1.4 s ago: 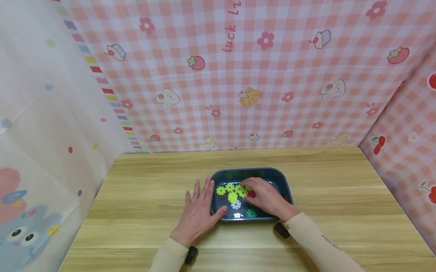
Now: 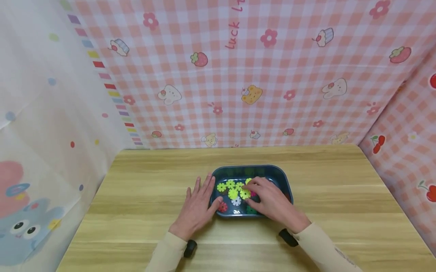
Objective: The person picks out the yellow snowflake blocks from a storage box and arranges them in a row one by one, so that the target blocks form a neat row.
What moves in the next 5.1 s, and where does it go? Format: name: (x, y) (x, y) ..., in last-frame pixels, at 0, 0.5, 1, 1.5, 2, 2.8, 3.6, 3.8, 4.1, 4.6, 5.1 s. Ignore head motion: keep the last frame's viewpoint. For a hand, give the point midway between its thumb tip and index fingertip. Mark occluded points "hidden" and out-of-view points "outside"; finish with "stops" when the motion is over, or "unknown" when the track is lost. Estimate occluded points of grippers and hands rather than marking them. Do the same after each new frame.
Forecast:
yellow snowflake block: (245, 194) (242, 209) (236, 230) (231, 244) stops
right hand: (241, 193) (238, 208) (233, 226) (227, 239) (225, 238) (235, 216) (233, 180) (232, 181) (231, 185) (229, 190) (229, 192)

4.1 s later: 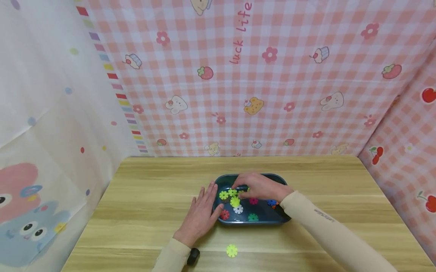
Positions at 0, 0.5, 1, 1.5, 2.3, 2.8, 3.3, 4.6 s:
yellow snowflake block: (235, 202) (235, 202) (235, 202) (237, 196) (242, 192) (245, 198) (245, 211) (247, 239)
right hand: (233, 192) (232, 196) (232, 199) (233, 195) (237, 190) (240, 197) (242, 209) (243, 235)

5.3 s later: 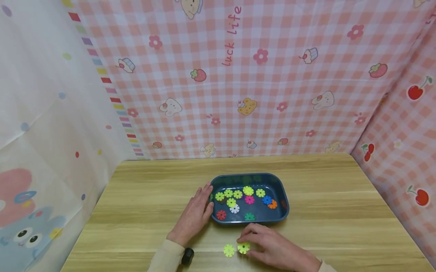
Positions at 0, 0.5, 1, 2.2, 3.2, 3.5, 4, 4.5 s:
right hand: (238, 244) (237, 247) (236, 246) (237, 245) (239, 197) (234, 190) (226, 187) (220, 188)

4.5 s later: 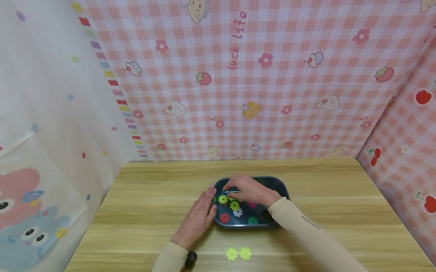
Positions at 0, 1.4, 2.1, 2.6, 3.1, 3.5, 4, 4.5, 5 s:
yellow snowflake block: (223, 199) (223, 199) (223, 201) (224, 202) (224, 202) (224, 202) (225, 199) (228, 196) (233, 195)

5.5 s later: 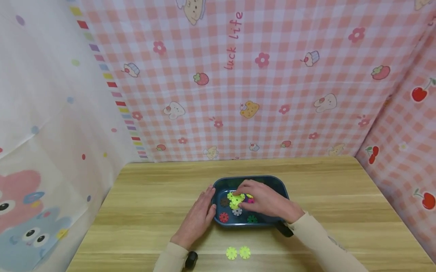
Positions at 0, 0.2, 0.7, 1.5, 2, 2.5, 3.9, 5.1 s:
yellow snowflake block: (236, 199) (239, 203) (243, 217) (256, 242) (257, 248) (257, 252) stops
right hand: (234, 198) (236, 201) (240, 216) (251, 239) (251, 243) (253, 247) (255, 214) (246, 193)

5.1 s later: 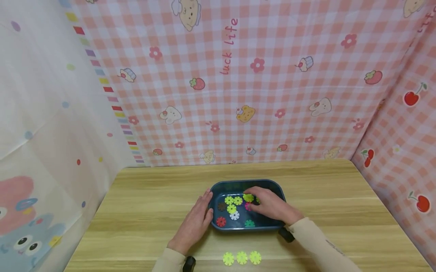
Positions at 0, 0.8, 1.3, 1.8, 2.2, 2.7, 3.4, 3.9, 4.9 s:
yellow snowflake block: (249, 197) (249, 202) (249, 202) (249, 203) (251, 200) (253, 201) (257, 212) (261, 224) (268, 252)
right hand: (243, 197) (244, 202) (244, 201) (245, 202) (245, 199) (248, 200) (251, 211) (254, 222) (259, 247)

